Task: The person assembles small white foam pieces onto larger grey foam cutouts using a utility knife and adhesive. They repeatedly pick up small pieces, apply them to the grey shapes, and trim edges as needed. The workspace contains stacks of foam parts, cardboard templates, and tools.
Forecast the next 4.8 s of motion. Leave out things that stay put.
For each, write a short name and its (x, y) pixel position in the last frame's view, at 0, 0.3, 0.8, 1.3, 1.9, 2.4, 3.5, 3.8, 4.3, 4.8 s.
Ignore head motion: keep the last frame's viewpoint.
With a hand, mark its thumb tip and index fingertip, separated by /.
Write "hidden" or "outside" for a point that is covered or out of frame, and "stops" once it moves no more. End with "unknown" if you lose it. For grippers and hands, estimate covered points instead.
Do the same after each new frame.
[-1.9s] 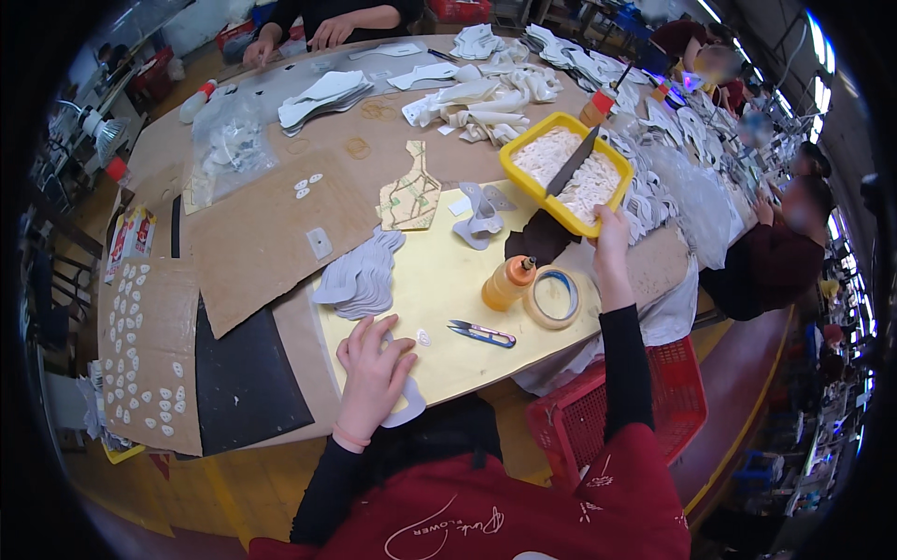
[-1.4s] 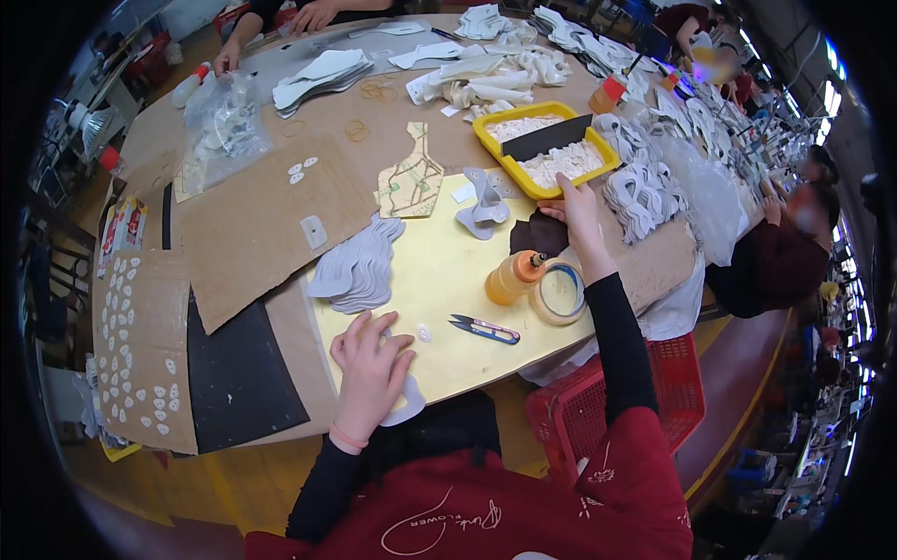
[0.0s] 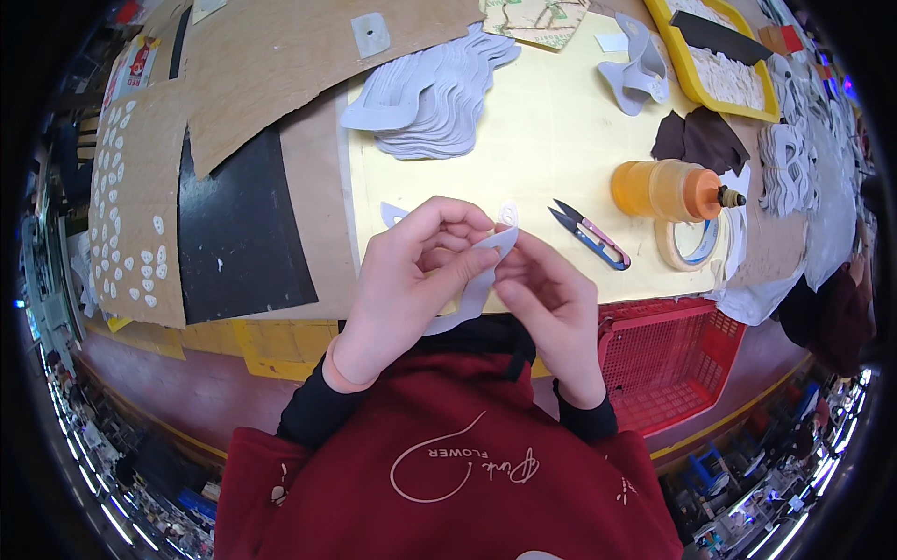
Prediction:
grey U-shaped foam cutout: (472, 297) (495, 310) (503, 308) (505, 308) (509, 304) stops
left hand: (491, 255)/(484, 227) (493, 227)/(489, 215) (490, 220)/(487, 210) (491, 222)/(488, 213) (491, 222)/(488, 213) (486, 221)/(486, 197) (488, 228)/(482, 187) (491, 231)/(483, 196) (498, 233)/(485, 196) (502, 236)/(487, 194)
right hand: (494, 278)/(501, 226) (518, 251)/(526, 226) (521, 241)/(527, 230) (523, 241)/(525, 224) (528, 235)/(525, 220) stops

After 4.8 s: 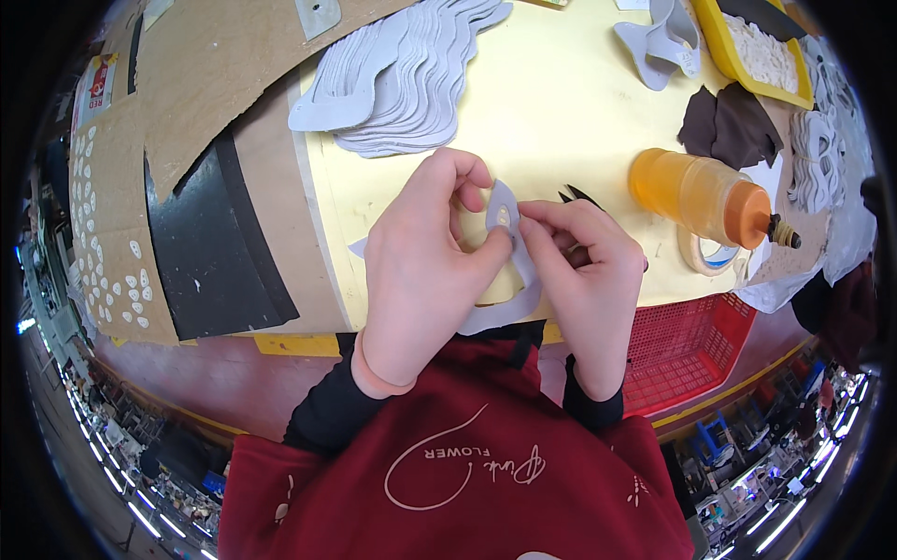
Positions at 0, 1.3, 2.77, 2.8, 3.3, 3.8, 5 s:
grey U-shaped foam cutout: (507, 311) (506, 311) (489, 309) (490, 309) (487, 310) (484, 311) (486, 320)
left hand: (498, 234)/(478, 187) (497, 234)/(480, 188) (483, 206)/(475, 168) (484, 205)/(475, 168) (481, 206)/(467, 172) (480, 203)/(471, 177) (472, 240)/(506, 168)
right hand: (526, 231)/(526, 211) (523, 233)/(533, 217) (521, 225)/(521, 208) (521, 225)/(521, 208) (522, 229)/(519, 212) (517, 235)/(513, 213) (514, 247)/(524, 197)

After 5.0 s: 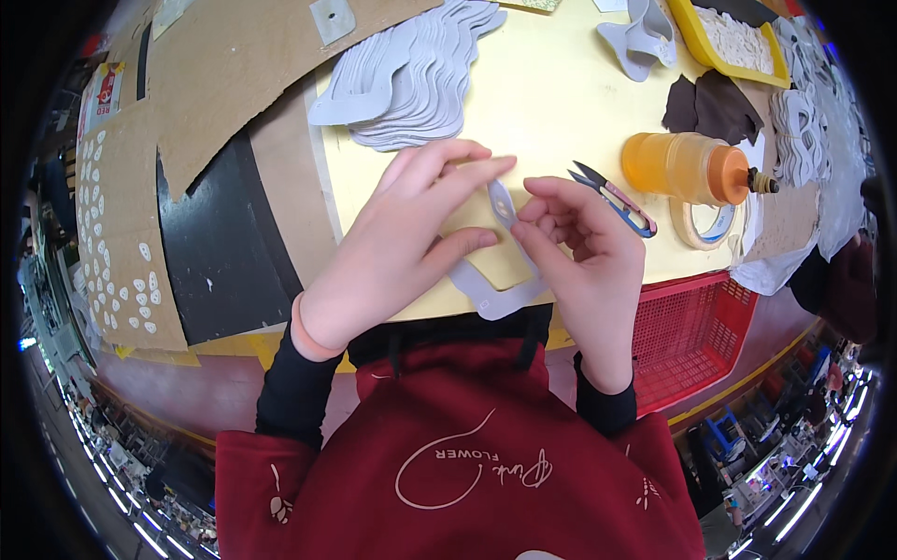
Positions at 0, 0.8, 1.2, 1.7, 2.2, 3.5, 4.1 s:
grey U-shaped foam cutout: (498, 302) (488, 345) (502, 348) (497, 347) (497, 350) (492, 362) (476, 339)
small white foam piece: (502, 209) (513, 267) (515, 316) (495, 303) (496, 302) (506, 320) (522, 266)
left hand: (480, 228)/(509, 157) (495, 284)/(503, 240) (499, 337)/(494, 335) (479, 305)/(488, 317) (491, 300)/(473, 315) (493, 323)/(480, 326) (506, 288)/(505, 290)
right hand: (519, 232)/(526, 185) (521, 272)/(516, 266) (512, 319)/(521, 339) (495, 305)/(505, 329) (489, 316)/(497, 334) (514, 321)/(518, 334) (529, 268)/(517, 287)

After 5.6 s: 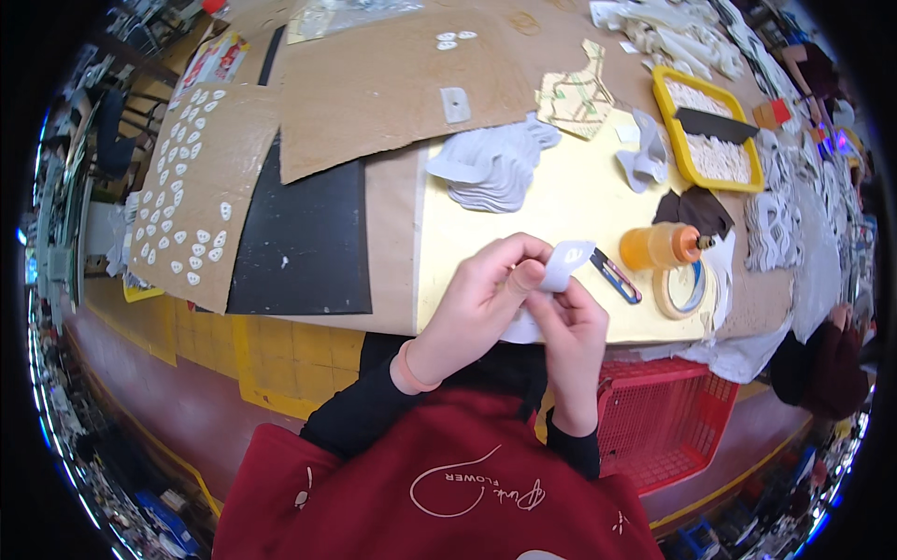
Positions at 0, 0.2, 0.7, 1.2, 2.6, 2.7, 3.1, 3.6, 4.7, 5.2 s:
grey U-shaped foam cutout: (530, 316) (553, 317) (531, 302) (517, 298) (499, 312) (497, 311) (496, 307) (499, 306) (510, 299) (510, 299)
small white foam piece: (199, 249) (199, 249) (199, 249) (205, 257) hidden hidden (185, 246) (194, 240) (272, 236) (493, 288)
left hand: (543, 270)/(544, 264) (516, 333)/(529, 303) (324, 233)/(326, 214) (227, 257)/(207, 245) (236, 261)/(200, 240) (233, 259)/(199, 240) (220, 245)/(199, 231) (196, 252)/(187, 235) (272, 249)/(266, 244) (474, 306)/(487, 299)
right hand: (526, 293)/(531, 274) (562, 287)/(568, 267) (510, 338)/(512, 308) (535, 307)/(530, 284) (530, 314)/(528, 295) (528, 315)/(525, 295) (525, 318)/(521, 300) (525, 323)/(518, 306) (502, 332)/(494, 313) (529, 329)/(527, 307)

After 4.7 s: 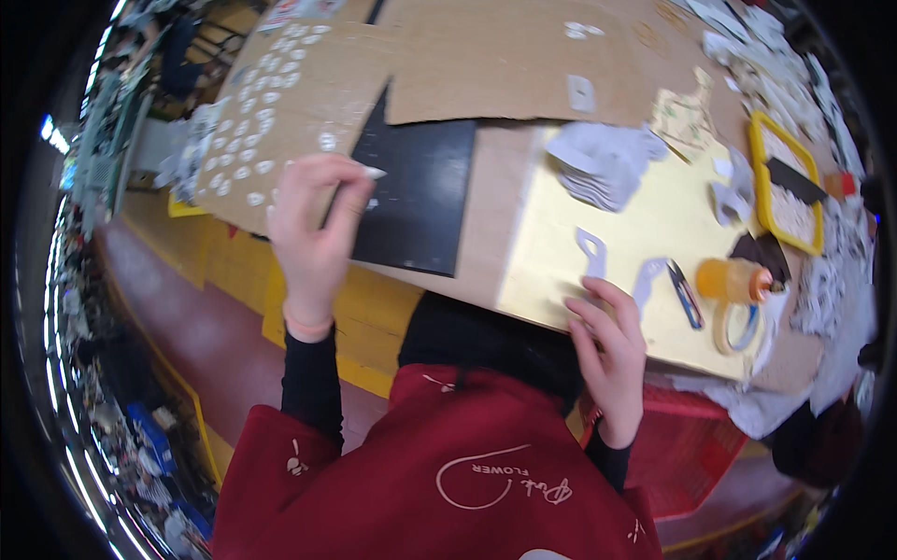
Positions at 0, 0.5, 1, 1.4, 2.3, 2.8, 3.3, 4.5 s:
grey U-shaped foam cutout: (603, 283) (603, 283) (603, 283) (603, 283) (598, 314) (612, 314) (609, 312) (596, 300)
small white foam piece: (373, 172) (585, 280) (605, 312) (599, 306) (570, 260) stops
left hand: (366, 186)/(361, 180) (556, 294)/(574, 290) (572, 329)/(592, 329) (585, 306)/(591, 263) (552, 271)/(559, 256) (560, 280)/(562, 255) (564, 270)/(563, 254) (555, 259)/(556, 251)
right hand: (574, 326)/(573, 305) (601, 329)/(606, 307) (600, 324)/(607, 318) (596, 319)/(599, 312) (599, 275)/(605, 266) (607, 288)/(609, 278) (589, 281)/(595, 270) unknown

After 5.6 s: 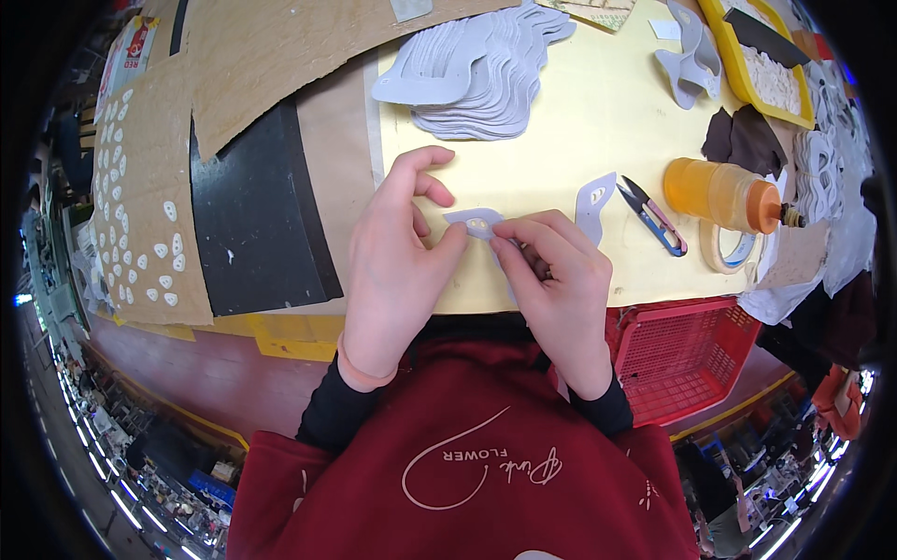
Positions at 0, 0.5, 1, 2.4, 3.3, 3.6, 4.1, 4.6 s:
left hand: (457, 233)/(448, 161) (463, 234)/(434, 142) (466, 233)/(445, 147) (477, 235)/(451, 151) (484, 231)/(462, 160) (464, 218)/(447, 160) (459, 215)/(453, 164) (461, 223)/(463, 181)
right hand: (500, 242)/(503, 233) (499, 242)/(502, 233) (498, 243)/(503, 233) (504, 239)/(509, 219) (504, 225)/(512, 211) (504, 212)/(512, 208) (502, 212)/(508, 211) (496, 211)/(507, 214)

